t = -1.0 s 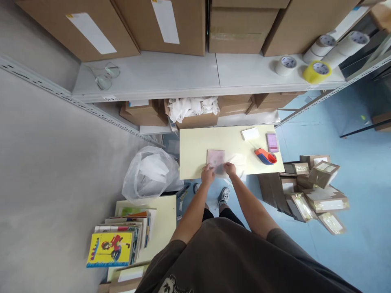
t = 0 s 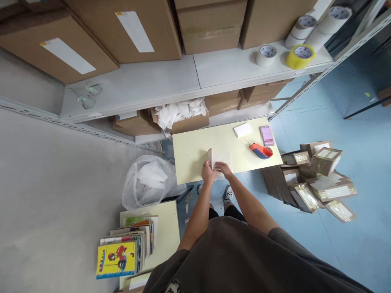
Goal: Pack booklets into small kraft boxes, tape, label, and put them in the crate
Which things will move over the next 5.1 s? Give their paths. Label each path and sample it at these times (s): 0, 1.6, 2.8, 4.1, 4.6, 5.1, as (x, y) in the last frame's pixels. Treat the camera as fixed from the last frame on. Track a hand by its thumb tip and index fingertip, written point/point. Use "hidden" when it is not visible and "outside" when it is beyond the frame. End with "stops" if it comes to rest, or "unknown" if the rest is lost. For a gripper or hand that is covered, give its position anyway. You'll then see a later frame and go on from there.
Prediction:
pink booklet: (211, 159) (179, 146) stops
left hand: (213, 169)/(210, 162) (176, 152)/(176, 148) (184, 237)/(174, 228) outside outside outside
right hand: (216, 165)/(214, 164) (185, 147)/(186, 144) (199, 206)/(189, 196) outside unknown

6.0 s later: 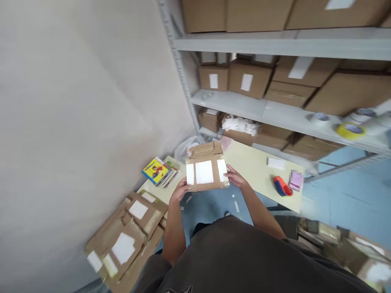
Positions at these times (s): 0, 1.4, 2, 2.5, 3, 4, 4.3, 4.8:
small kraft box with white labels: (206, 168) (239, 138) (246, 149) (251, 150) (249, 150) (248, 150) stops
right hand: (224, 176)/(223, 167) (249, 157)/(254, 153) (238, 171)/(243, 164) (258, 168)/(258, 169) (260, 162)/(261, 162) unknown

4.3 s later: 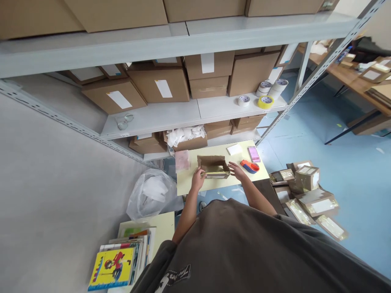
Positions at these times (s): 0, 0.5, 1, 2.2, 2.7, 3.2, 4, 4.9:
left hand: (205, 175)/(206, 173) (202, 175)/(202, 173) (203, 177)/(204, 174) (204, 174)/(205, 164) (204, 174)/(205, 167) (208, 174)/(206, 166) (202, 165)/(196, 163) (203, 167)/(199, 164)
right hand: (228, 165)/(227, 163) (223, 166)/(225, 167) (224, 169)/(223, 169) stops

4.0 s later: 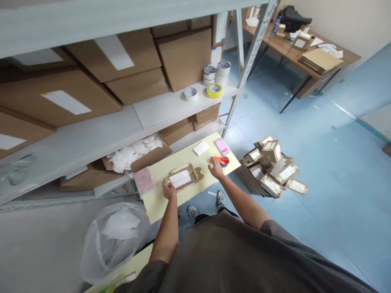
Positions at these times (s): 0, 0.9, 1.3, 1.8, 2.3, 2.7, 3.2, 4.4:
small kraft box with white labels: (181, 177) (184, 179) (181, 180) (179, 182) (178, 185) (177, 188) (178, 186) hidden
orange and blue tape dispenser: (221, 161) (219, 158) (187, 174) (186, 178) (184, 180) stops
right hand: (209, 166)/(210, 158) (220, 162)/(220, 160) (189, 180)/(190, 174) (185, 186)/(189, 180) (186, 186)/(189, 181) (184, 184)/(189, 180) (183, 185)/(188, 179) (179, 187)/(185, 179)

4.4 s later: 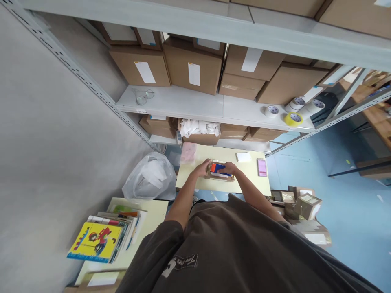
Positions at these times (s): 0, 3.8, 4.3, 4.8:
orange and blue tape dispenser: (219, 168) (255, 182) stops
right hand: (216, 172)/(222, 170) (232, 170)/(232, 167) (232, 173)/(234, 165) (242, 172)/(243, 167)

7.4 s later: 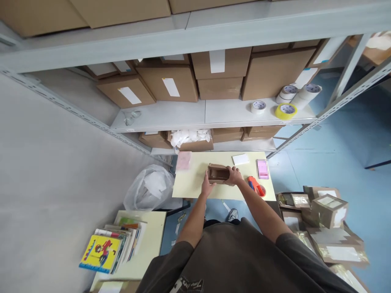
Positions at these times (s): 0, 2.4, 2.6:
pink booklet: (184, 160) (183, 160) (197, 160)
left hand: (216, 183)/(206, 170) (178, 167)/(179, 165) (192, 168)/(192, 164)

